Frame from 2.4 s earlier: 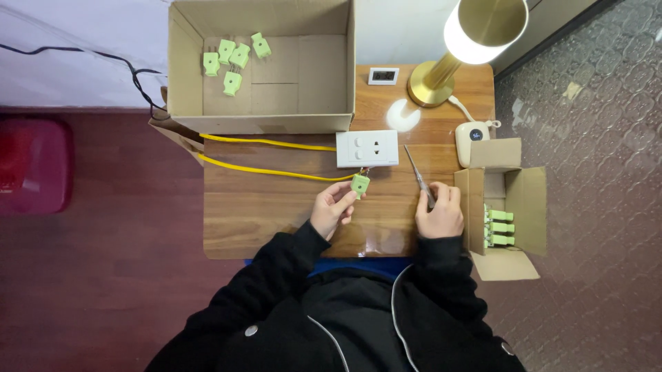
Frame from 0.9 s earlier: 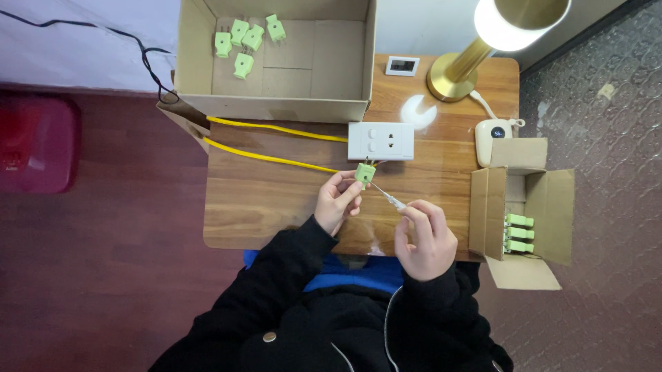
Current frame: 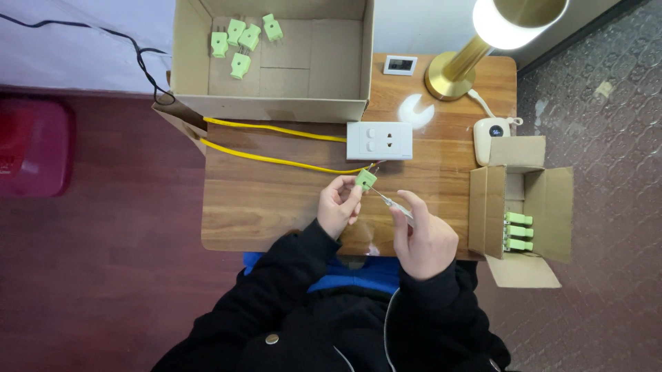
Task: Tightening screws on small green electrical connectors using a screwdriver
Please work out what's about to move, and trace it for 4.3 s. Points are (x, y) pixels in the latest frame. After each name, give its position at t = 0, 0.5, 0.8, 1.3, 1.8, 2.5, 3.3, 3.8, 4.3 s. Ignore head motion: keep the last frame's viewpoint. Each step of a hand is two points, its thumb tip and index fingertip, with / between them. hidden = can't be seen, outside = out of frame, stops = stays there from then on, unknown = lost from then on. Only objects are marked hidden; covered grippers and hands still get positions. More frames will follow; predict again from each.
right hand: (401, 210)/(399, 193) (403, 216)/(398, 204) (403, 218)/(395, 202) (402, 211)/(400, 197) (403, 212)/(401, 202) (403, 209)/(402, 200) (402, 207)/(399, 197) (403, 213)/(411, 214) (397, 210)/(395, 199)

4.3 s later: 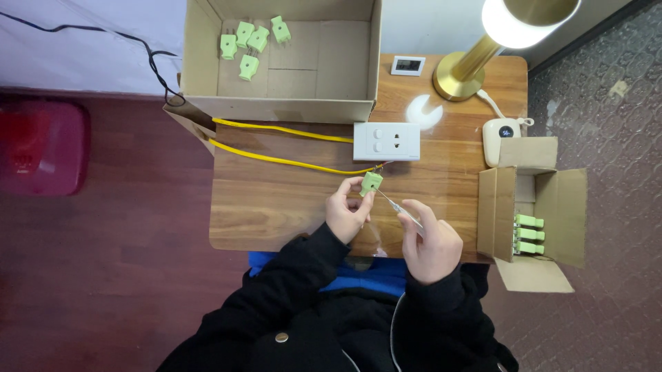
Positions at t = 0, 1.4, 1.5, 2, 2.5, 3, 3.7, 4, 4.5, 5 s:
clear-handled screwdriver: (398, 209) (397, 206) (396, 206) (400, 210) (396, 208) (395, 207) (394, 207) (397, 207) (454, 199) (430, 187)
right hand: (405, 216)/(403, 204) (406, 214)/(411, 222) (405, 213)/(412, 223) (404, 223)/(411, 218) (407, 216)/(411, 220) (404, 212)/(412, 219) (403, 219)/(407, 215) (406, 220)/(409, 215) (459, 208)/(466, 208) (432, 203)/(440, 201)

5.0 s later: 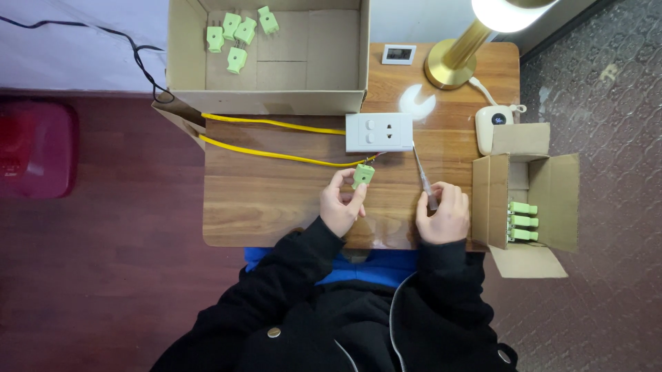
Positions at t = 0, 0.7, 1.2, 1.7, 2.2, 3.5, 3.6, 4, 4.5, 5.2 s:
green electrical plug: (363, 175) (367, 182) (511, 176) hidden hidden (512, 199) stops
green electrical plug: (268, 21) (268, 21) (268, 21) (268, 21) (268, 21) (268, 21) (268, 21) (268, 21) (275, 15) (325, 118)
left hand: (362, 185)/(360, 173) (368, 191)/(368, 182) (520, 189)/(515, 170) (526, 181)/(523, 184) (542, 190)/(540, 193) (382, 297)/(394, 287) (364, 243)/(364, 226) (237, 9)/(236, 3) (266, 11)/(272, 19) (323, 137)/(308, 110)
right hand: (426, 194)/(435, 191) (440, 182)/(445, 177) (442, 188)/(450, 183) (445, 191)/(455, 185) (438, 184)/(448, 178) (455, 153)/(458, 148) (453, 157)/(457, 151) (450, 165)/(453, 159) (437, 179)/(439, 172) (434, 190)/(438, 183)

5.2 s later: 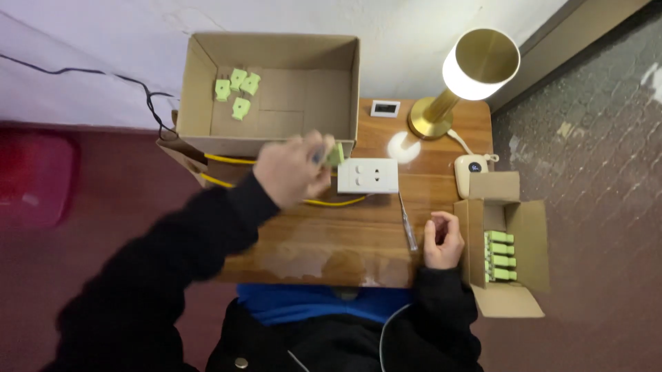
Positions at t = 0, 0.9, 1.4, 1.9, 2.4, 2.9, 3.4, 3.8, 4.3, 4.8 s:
clear-handled screwdriver: (407, 222) (407, 222) (407, 215) (433, 216) (390, 224) (384, 216) (381, 216) (379, 214) (370, 223) (372, 220)
green electrical plug: (334, 155) (366, 230) (363, 225) stops
left hand: (332, 171)/(319, 148) (364, 240)/(362, 221) (366, 237)/(362, 218) (366, 235)/(360, 219) stops
right hand: (431, 222)/(434, 216) (427, 225)/(430, 219) (403, 223)/(417, 228) (435, 225)/(444, 230) (388, 223)/(390, 218) (385, 214)/(387, 202) (374, 213)/(385, 205) (373, 209)/(377, 208) (377, 223)/(366, 212) (382, 218)/(367, 210)

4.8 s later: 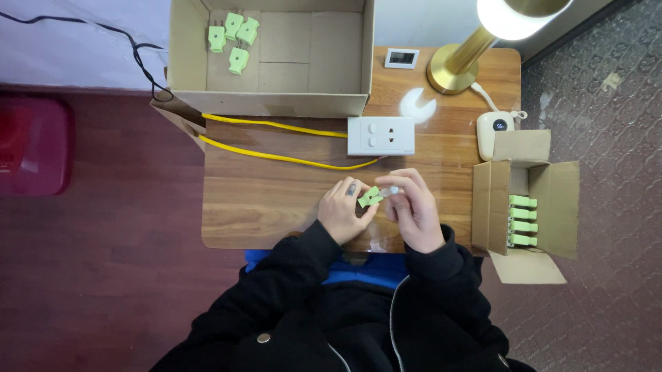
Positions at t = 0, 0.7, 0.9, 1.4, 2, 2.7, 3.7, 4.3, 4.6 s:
right hand: (397, 190)/(380, 181) (388, 198)/(381, 188) (396, 195)/(384, 179) (398, 194)/(384, 181) (398, 198)/(390, 193) (395, 195)/(383, 193) (377, 212)/(393, 197) (385, 205)/(394, 183) (385, 200)/(387, 192)

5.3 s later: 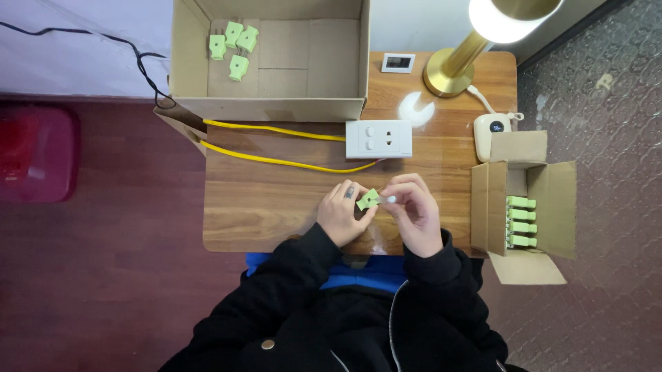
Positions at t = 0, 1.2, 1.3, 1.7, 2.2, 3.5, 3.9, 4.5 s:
clear-handled screwdriver: (384, 199) (389, 199) (401, 203) (450, 188) (438, 171) stops
right hand: (380, 200)/(383, 194) (390, 202)/(390, 190) (404, 206)/(408, 195) (449, 204)/(459, 209) (441, 194)/(447, 189) (390, 195)/(390, 186) (373, 215)/(375, 194) (375, 213)/(378, 194)

